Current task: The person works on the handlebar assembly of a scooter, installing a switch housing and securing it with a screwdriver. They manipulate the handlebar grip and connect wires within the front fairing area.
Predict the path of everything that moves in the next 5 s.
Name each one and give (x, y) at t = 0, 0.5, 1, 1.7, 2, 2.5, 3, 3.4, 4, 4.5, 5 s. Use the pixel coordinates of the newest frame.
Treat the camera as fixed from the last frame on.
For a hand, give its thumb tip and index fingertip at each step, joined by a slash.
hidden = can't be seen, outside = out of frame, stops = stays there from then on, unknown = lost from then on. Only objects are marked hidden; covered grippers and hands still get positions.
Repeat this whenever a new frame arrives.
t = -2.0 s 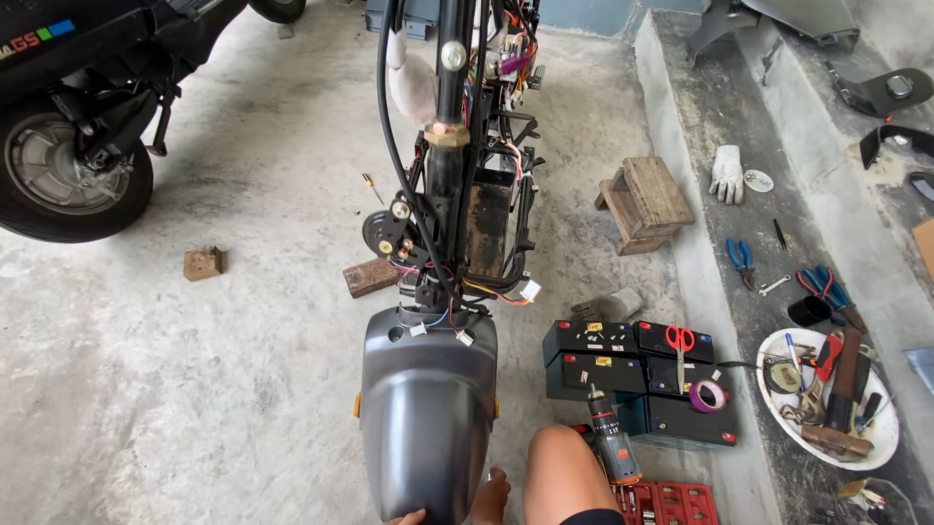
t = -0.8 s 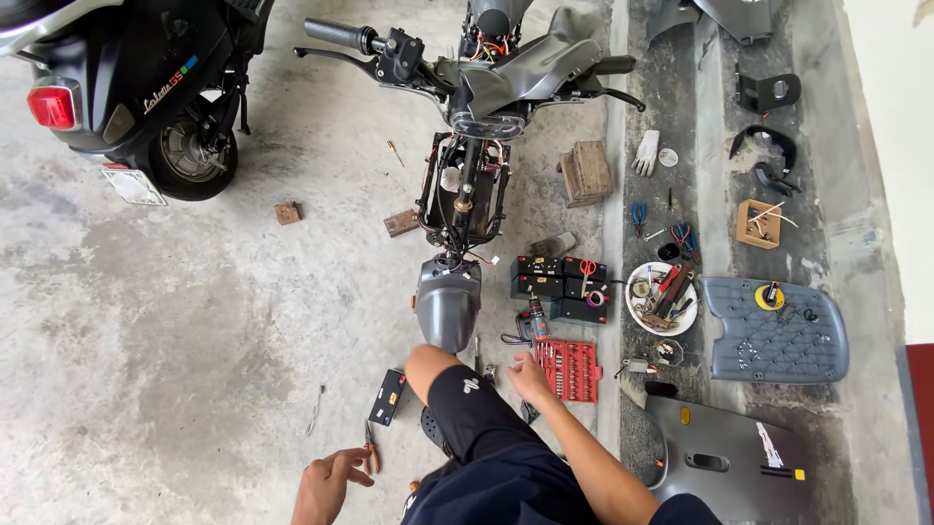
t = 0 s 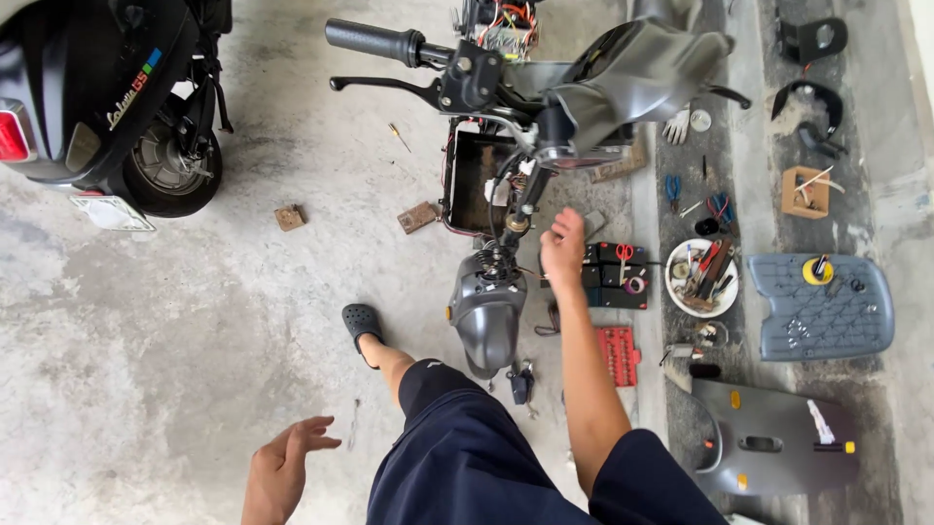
black switch housing half with orange button: hidden (522, 63) (522, 63) (522, 63) (465, 15) outside outside outside outside stops
left hand: (304, 426)/(333, 436) (174, 316)/(214, 341) (280, 40)/(307, 86) outside outside/(486, 13) outside outside outside outside outside outside
right hand: (544, 234)/(566, 213) (552, 181)/(566, 180) (531, 220)/(542, 213) (393, 141)/(411, 162) (375, 54)/(391, 67) (375, 41)/(367, 38) (401, 19)/(402, 38) (402, 30)/(400, 55) (400, 36)/(402, 52) (382, 45)/(387, 52) (390, 40)/(397, 46)

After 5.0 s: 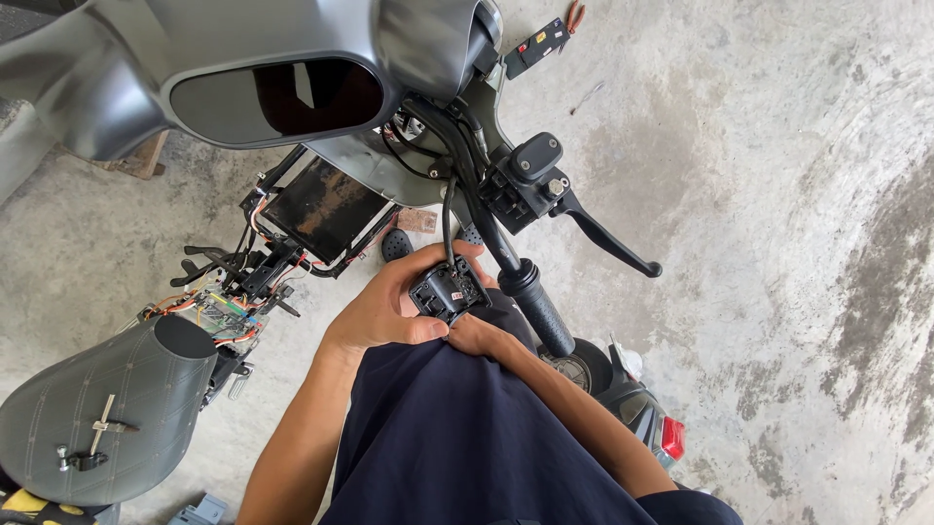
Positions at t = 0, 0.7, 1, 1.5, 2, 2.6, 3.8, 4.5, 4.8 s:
black switch housing half with orange button: (448, 293) (451, 292) (453, 292) (459, 294) (452, 301) (443, 297) (455, 295) (388, 258) (396, 264)
left hand: (440, 328)/(478, 251) (445, 329)/(481, 252) (447, 331)/(480, 250) (458, 341)/(485, 252) (447, 346)/(475, 258) (440, 326)/(477, 260) (428, 347)/(479, 248) (328, 256)/(406, 226) (338, 264)/(418, 234)
right hand: (438, 326)/(427, 321) (438, 327)/(427, 321) (438, 326)/(426, 320) (438, 329)/(428, 321) (444, 323)/(437, 317) (450, 318)/(450, 320) (472, 395)/(460, 374) (610, 220)/(612, 101) (578, 208)/(583, 103)

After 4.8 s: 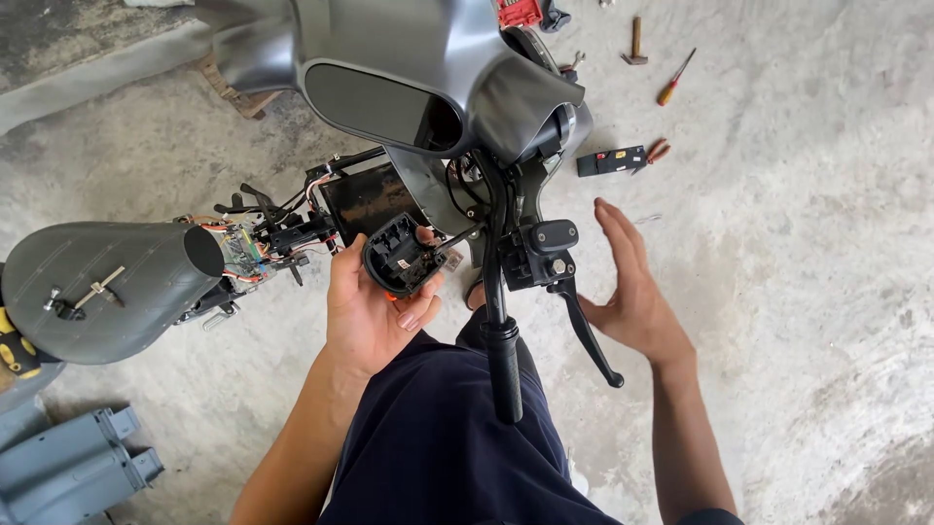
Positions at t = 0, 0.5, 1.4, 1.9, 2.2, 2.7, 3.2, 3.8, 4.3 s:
black switch housing half with orange button: (401, 255) (429, 270) (437, 277) (438, 276) (448, 268) (473, 247) (494, 247) stops
black brake lever with master cylinder: (543, 258) (552, 256) (553, 253) (562, 247) stops
left hand: (357, 229)/(428, 237) (377, 250)/(444, 247) (394, 261)/(443, 240) (394, 261)/(442, 232) (414, 250)/(450, 230) (472, 219)/(481, 219) (488, 218)/(487, 230) (484, 218)/(483, 221) (485, 223)/(487, 218)
right hand: (567, 283)/(601, 202) (531, 285)/(574, 222) (524, 282)/(578, 219) (527, 284)/(592, 206) (533, 284)/(597, 194) (528, 284)/(593, 185) (521, 297)/(577, 182) (523, 303)/(569, 183) (518, 300)/(567, 184)

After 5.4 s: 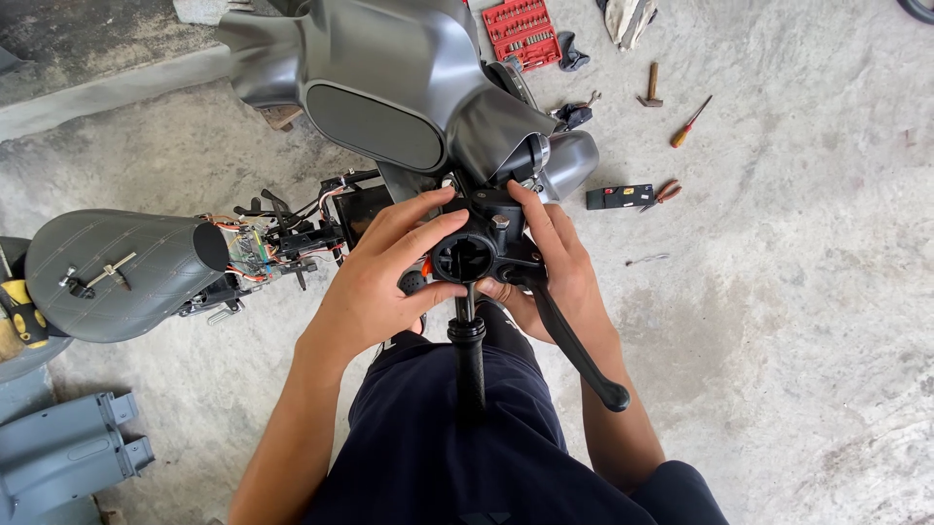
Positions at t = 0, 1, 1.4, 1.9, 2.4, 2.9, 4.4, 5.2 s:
left hand: (458, 299)/(457, 210) (454, 284)/(469, 225) (452, 280)/(466, 224) (455, 284)/(468, 224) (438, 286)/(444, 216) (441, 282)/(433, 213) (451, 293)/(465, 226) (443, 289)/(472, 233)
right hand: (471, 289)/(517, 183) (471, 292)/(522, 187) (468, 292)/(519, 187) (471, 294)/(521, 190) (479, 295)/(521, 197) (476, 293)/(513, 198) (479, 296)/(518, 201) (480, 297)/(522, 201)

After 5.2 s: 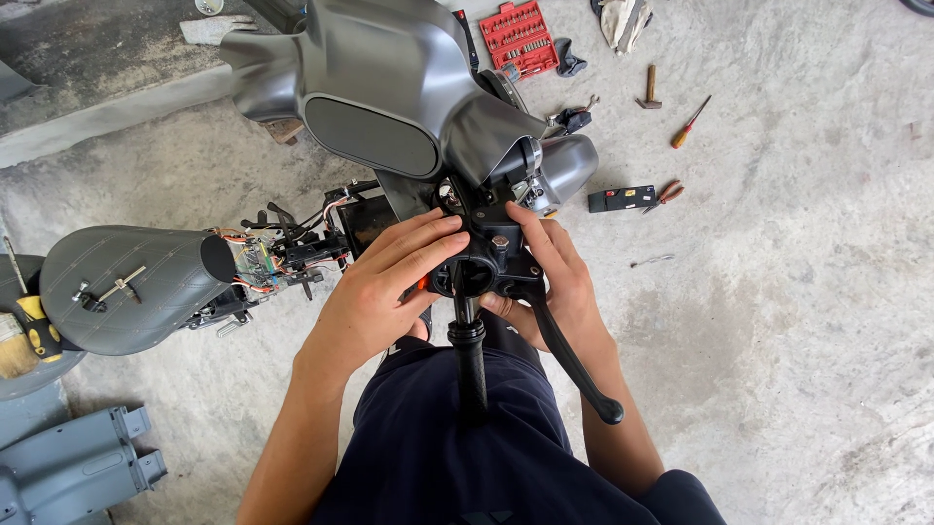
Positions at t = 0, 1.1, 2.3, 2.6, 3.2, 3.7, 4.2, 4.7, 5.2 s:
black switch housing half with orange button: (444, 262) (448, 250) (454, 250) (451, 252) (444, 260) (440, 260) (449, 243) (456, 218) (456, 219)
black brake lever with master cylinder: (504, 255) (504, 248) (508, 261) (513, 267) (506, 274) (498, 274) (508, 258) (515, 235) (514, 237)
left hand: (441, 294)/(465, 237) (466, 271)/(467, 226) (443, 259)/(444, 224) (446, 267)/(450, 238) (439, 273)/(443, 239) (436, 261)/(444, 247) (447, 242)/(448, 233) (456, 203)/(455, 221) (453, 204)/(453, 219)
right hand: (477, 301)/(514, 204) (467, 293)/(515, 200) (474, 298)/(524, 213) (482, 305)/(530, 222) (476, 318)/(547, 229) (471, 317)/(533, 231) (468, 301)/(541, 217) (476, 269)/(549, 189) (477, 274)/(549, 191)

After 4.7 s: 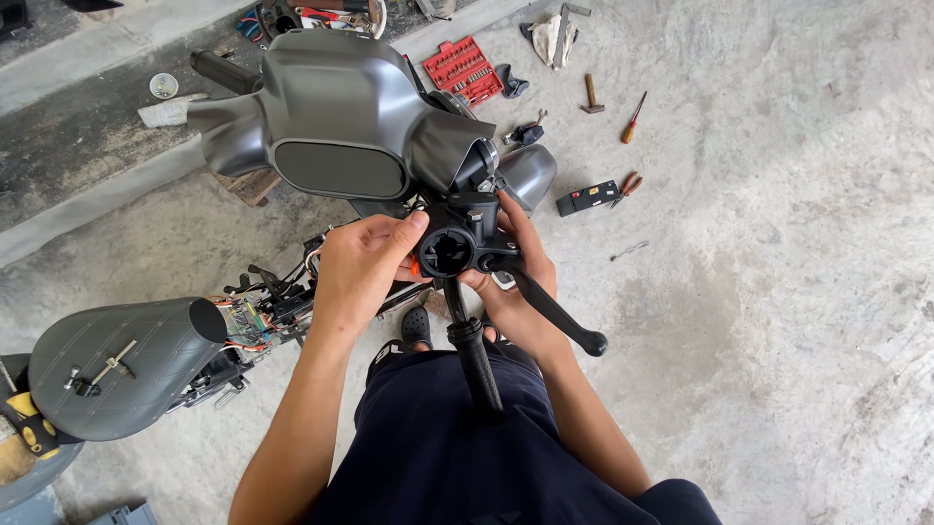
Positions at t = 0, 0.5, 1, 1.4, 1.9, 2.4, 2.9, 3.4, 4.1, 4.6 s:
black switch housing half with orange button: (430, 241) (431, 241) (439, 251) (432, 256) (443, 342) (455, 333) stops
black brake lever with master cylinder: (482, 238) (480, 240) (484, 248) (494, 252) (512, 254) (504, 257) (505, 257) (489, 244) stops
left hand: (421, 217)/(425, 237) (418, 218)/(422, 235) (421, 227)/(423, 236) (397, 230)/(404, 237) (406, 341)/(414, 295) (418, 313)/(422, 284) (471, 259)/(474, 245) (451, 238)/(454, 229) (451, 231)/(450, 224) (446, 232)/(446, 227)
right hand: (452, 276)/(504, 190) (453, 281)/(504, 192) (454, 291)/(503, 206) (475, 287)/(518, 222) (505, 289)/(533, 232) (495, 292)/(529, 236) (484, 287)/(527, 232) (463, 276)/(513, 209) (464, 274)/(514, 205) (464, 277)/(513, 202)

